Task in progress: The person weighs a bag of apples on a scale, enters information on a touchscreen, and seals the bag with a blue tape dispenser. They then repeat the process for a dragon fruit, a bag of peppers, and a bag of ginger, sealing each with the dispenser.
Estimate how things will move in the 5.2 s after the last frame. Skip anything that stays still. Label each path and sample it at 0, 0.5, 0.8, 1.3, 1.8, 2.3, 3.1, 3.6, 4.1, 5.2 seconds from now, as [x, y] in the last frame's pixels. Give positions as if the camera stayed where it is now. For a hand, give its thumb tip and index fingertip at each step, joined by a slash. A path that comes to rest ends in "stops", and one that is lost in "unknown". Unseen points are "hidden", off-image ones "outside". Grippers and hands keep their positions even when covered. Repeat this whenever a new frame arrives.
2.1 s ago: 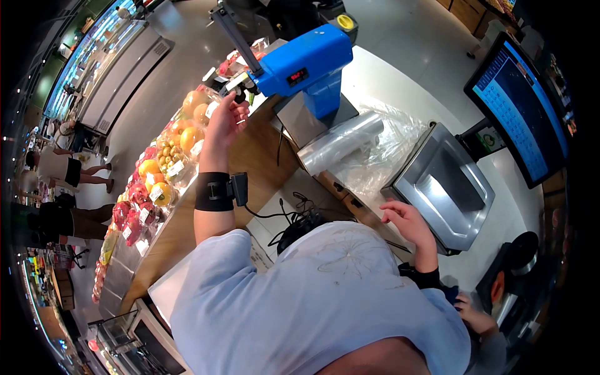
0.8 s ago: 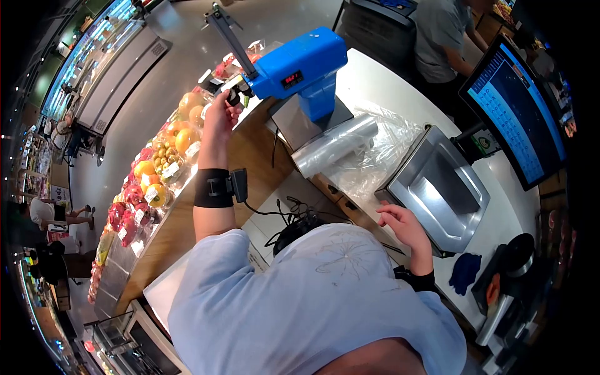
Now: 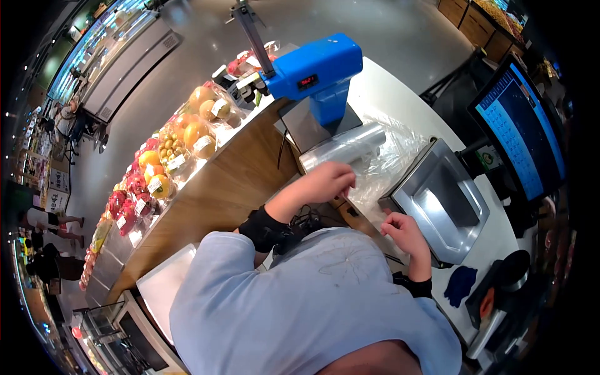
left hand: [352, 175]/[349, 185] [357, 217]/[362, 220] [297, 192]/[303, 194] [236, 119]/[240, 116] [238, 96]/[247, 76] [234, 98]/[243, 82] [264, 138]/[255, 150] [343, 220]/[349, 215] [337, 168]/[331, 146] [341, 168]/[344, 137]
right hand: [383, 224]/[384, 227] [371, 213]/[368, 216] [319, 187]/[321, 188] [283, 184]/[286, 182] [281, 183]/[284, 183] [289, 181]/[292, 180] [299, 194]/[302, 198] [346, 230]/[346, 227] [391, 246]/[387, 243] [357, 166]/[352, 170]

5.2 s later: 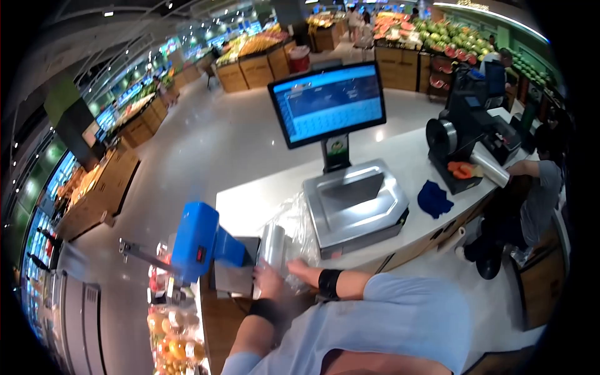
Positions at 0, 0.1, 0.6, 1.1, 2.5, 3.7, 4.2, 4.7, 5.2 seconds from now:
roll of clear plastic bags: [272, 257] [273, 254] [279, 262] [287, 256] [273, 257] [270, 269] [259, 265] [265, 257] [277, 246]
clear plastic bag: hidden hidden hidden hidden [289, 283] [273, 242] [283, 245] [297, 237] hidden
left hand: [280, 273]/[258, 257] [284, 270]/[258, 259] [272, 267]/[279, 266] [287, 259]/[274, 259] [283, 253]/[264, 249] [278, 263]/[258, 256] [265, 266]/[252, 255] [273, 254]/[261, 247] [290, 244]/[270, 236]
right hand: [287, 260]/[289, 265] [284, 258]/[287, 263] [284, 251]/[280, 255] [295, 250]/[291, 257] [308, 301]/[315, 304] [291, 266]/[278, 258] [297, 272]/[295, 266] [297, 295]/[291, 277] [355, 283]/[352, 282]

